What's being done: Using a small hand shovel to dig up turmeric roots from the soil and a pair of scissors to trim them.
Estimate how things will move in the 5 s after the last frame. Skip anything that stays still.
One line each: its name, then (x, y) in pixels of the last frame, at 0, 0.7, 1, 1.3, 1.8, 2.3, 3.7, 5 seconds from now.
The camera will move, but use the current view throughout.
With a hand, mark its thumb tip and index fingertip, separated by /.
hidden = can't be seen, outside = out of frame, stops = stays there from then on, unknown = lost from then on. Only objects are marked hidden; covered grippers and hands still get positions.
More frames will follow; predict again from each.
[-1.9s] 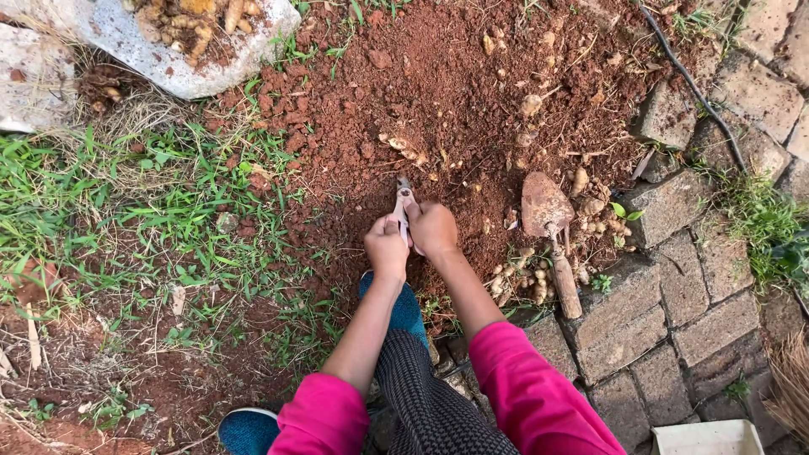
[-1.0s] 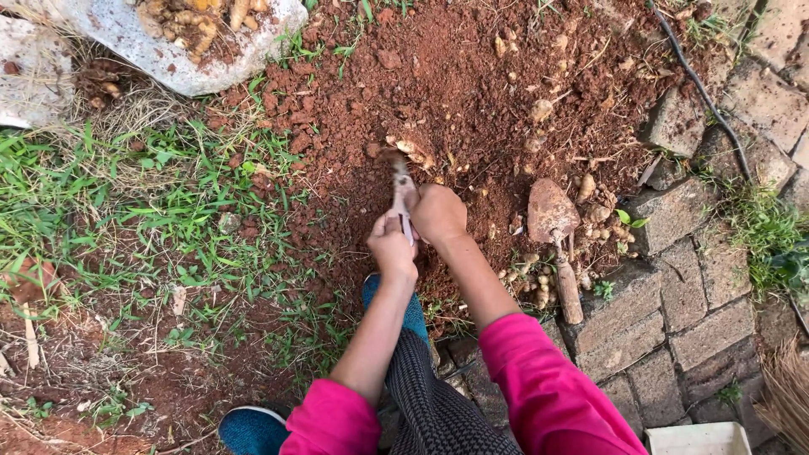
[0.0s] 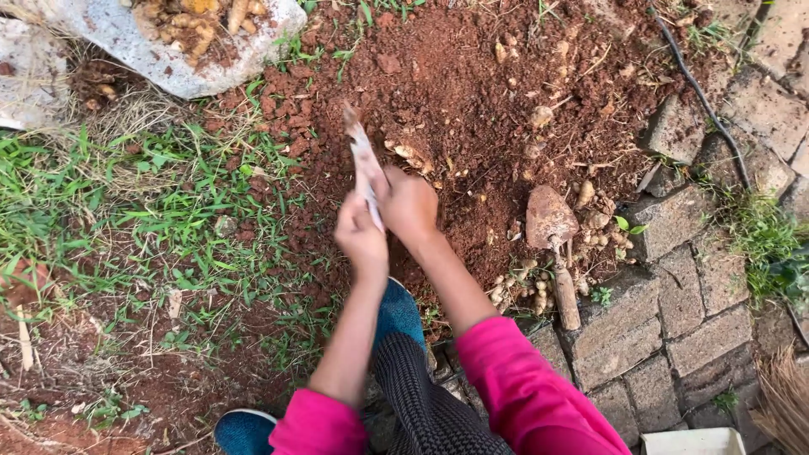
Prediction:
pink-handled scissors: (364, 164) (388, 181) (355, 184) (430, 232) (368, 218) (403, 243) (411, 223) (386, 171)
left hand: (362, 198)/(369, 190) (373, 192)/(384, 193) (346, 215)/(358, 209) (419, 248)/(431, 245) (359, 248)/(369, 237) (395, 257)/(406, 255) (405, 235)/(415, 234) (370, 211)/(377, 200)
right hand: (376, 170)/(385, 186) (393, 180)/(399, 200) (361, 186)/(371, 203) (431, 230)/(434, 251) (384, 222)/(386, 237) (408, 236)/(404, 257) (415, 225)/(417, 243) (396, 186)/(401, 202)

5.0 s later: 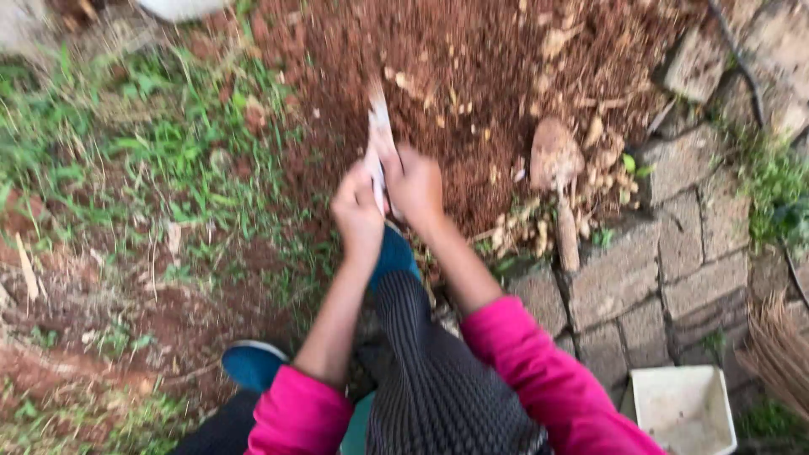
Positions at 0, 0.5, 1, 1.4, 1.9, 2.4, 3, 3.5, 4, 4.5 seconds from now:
pink-handled scissors: (379, 139) (420, 220) (385, 193) (334, 155) (392, 182) (414, 208) (371, 205) (373, 186) (392, 194) (266, 167)
left hand: (364, 176)/(371, 166) (419, 237)/(429, 235) (376, 205)/(387, 203) (328, 182)/(340, 173) (390, 209)/(388, 198) (405, 228)/(410, 219) (363, 227)/(368, 222) (357, 198)/(369, 199) (381, 218)/(390, 213) (261, 198)/(275, 189)
right hand: (389, 154)/(395, 170) (429, 222)/(430, 242) (388, 192)/(394, 211) (342, 160)/(355, 175) (397, 187)/(401, 205) (417, 205)/(417, 218) (377, 203)/(370, 216) (377, 185)/(380, 201) (398, 192)/(393, 208) (273, 165)/(284, 178)

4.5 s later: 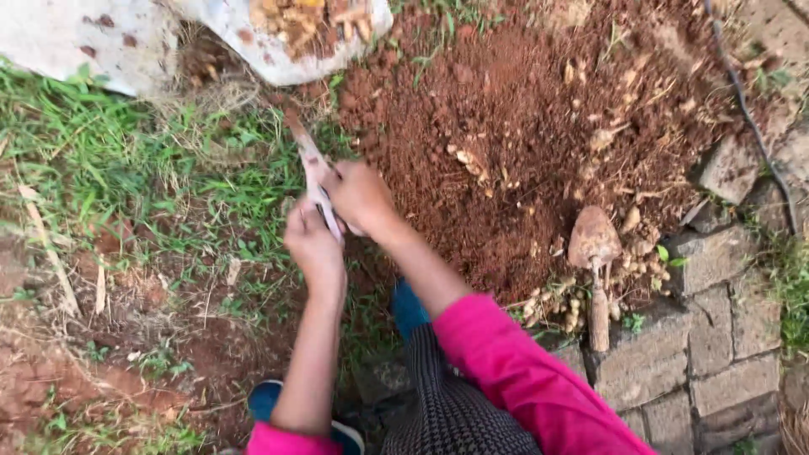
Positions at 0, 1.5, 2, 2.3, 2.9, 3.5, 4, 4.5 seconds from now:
pink-handled scissors: (316, 174) (445, 203) (345, 174) (423, 209) (438, 226) (429, 218) (459, 250) (453, 229)
left hand: (307, 204)/(322, 197) (430, 223)/(439, 218) (332, 197)/(344, 195) (420, 241)/(418, 224) (424, 247)/(431, 245) (413, 231)/(422, 229) (451, 262)/(463, 267) (449, 240)/(455, 238)
right hand: (323, 173)/(331, 186) (450, 205)/(447, 225) (352, 176)/(357, 188) (428, 209)/(428, 227) (444, 226)/(445, 242) (433, 217)/(434, 230) (465, 247)/(472, 266) (459, 223)/(463, 234)

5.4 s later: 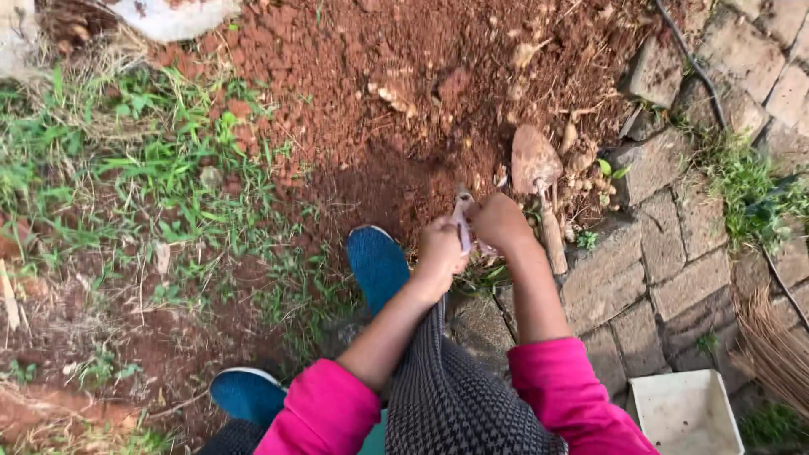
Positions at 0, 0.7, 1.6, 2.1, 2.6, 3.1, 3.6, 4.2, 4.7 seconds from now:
pink-handled scissors: (460, 212) (432, 190) (453, 204) (446, 229) (427, 193) (436, 221) (431, 232) (420, 158) (411, 222)
left hand: (453, 221)/(464, 223) (417, 235)/(425, 229) (437, 214)/(444, 208) (441, 241)/(450, 240) (419, 201)/(429, 208) (433, 229)/(449, 238) (425, 232)/(435, 241) (412, 177)/(419, 180) (401, 231)/(417, 233)
right hand: (467, 197)/(474, 216) (436, 197)/(442, 216) (458, 202)/(455, 220) (456, 224)/(460, 244) (434, 189)/(439, 203) (449, 217)/(448, 231) (437, 224)/(442, 244) (427, 163)/(423, 175) (420, 219)/(418, 237)

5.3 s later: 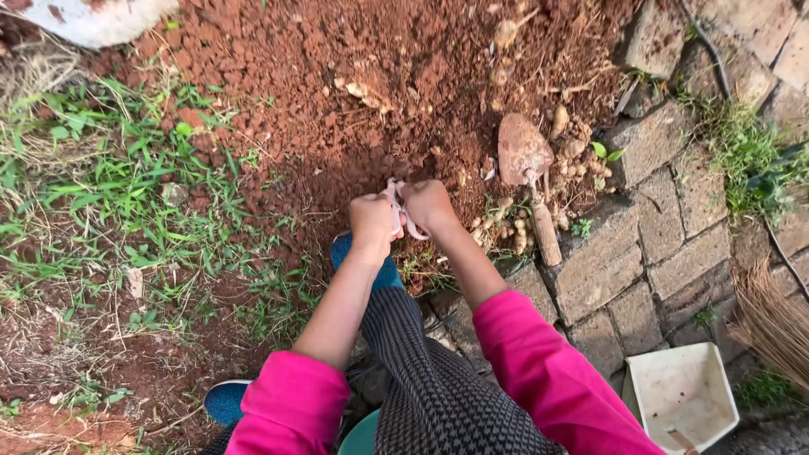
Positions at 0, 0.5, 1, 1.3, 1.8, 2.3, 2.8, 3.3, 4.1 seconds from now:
pink-handled scissors: (393, 196) (382, 200) (416, 190) (379, 168) (389, 224) (381, 193) (402, 178) (293, 173) (307, 207)
hand shovel with wooden handle: (531, 179) (531, 179) (531, 179) (531, 179) (531, 179) (531, 179) (531, 179) (531, 179) (423, 161)
left hand: (388, 188)/(399, 203) (370, 218)/(384, 221) (407, 178)/(418, 187) (371, 192)/(383, 189) (384, 231)/(397, 237) (376, 195)/(388, 201) (388, 199)/(405, 201) (297, 200)/(309, 200) (303, 221)/(307, 218)
right hand: (404, 180)/(407, 195) (389, 204)/(396, 220) (427, 170)/(427, 185) (386, 175)/(385, 189) (397, 223)/(389, 234) (391, 191)/(385, 198) (412, 190)/(409, 200) (300, 182)/(312, 182) (444, 193)/(453, 190)

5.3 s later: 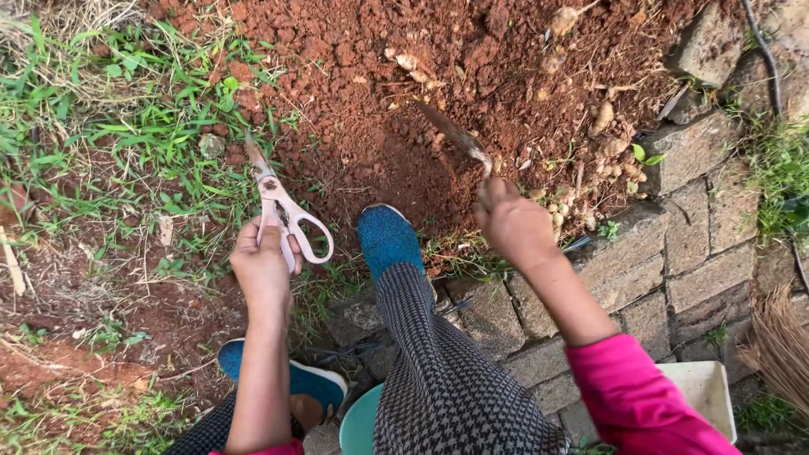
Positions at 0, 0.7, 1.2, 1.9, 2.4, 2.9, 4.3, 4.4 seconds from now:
pink-handled scissors: (276, 198) (292, 198) (312, 202) (415, 199) (357, 206) (330, 213) (307, 209) (306, 210)
hand shovel with wooden handle: (487, 164) (489, 157) (411, 148) (567, 222) (457, 172) (415, 122) (407, 147) (385, 140)
left hand: (271, 222)/(282, 218) (286, 220)/(297, 215) (306, 220)/(315, 216) (405, 206)/(412, 209) (348, 218)/(357, 219) (325, 230)/(335, 227) (300, 229)/(312, 224) (299, 227)/(311, 222)
right hand: (478, 205)/(499, 195) (478, 195)/(499, 190) (412, 186)/(425, 172) (556, 236)/(558, 233) (439, 181)/(454, 172) (413, 156)/(423, 134) (407, 168)/(418, 156) (388, 165)/(401, 160)

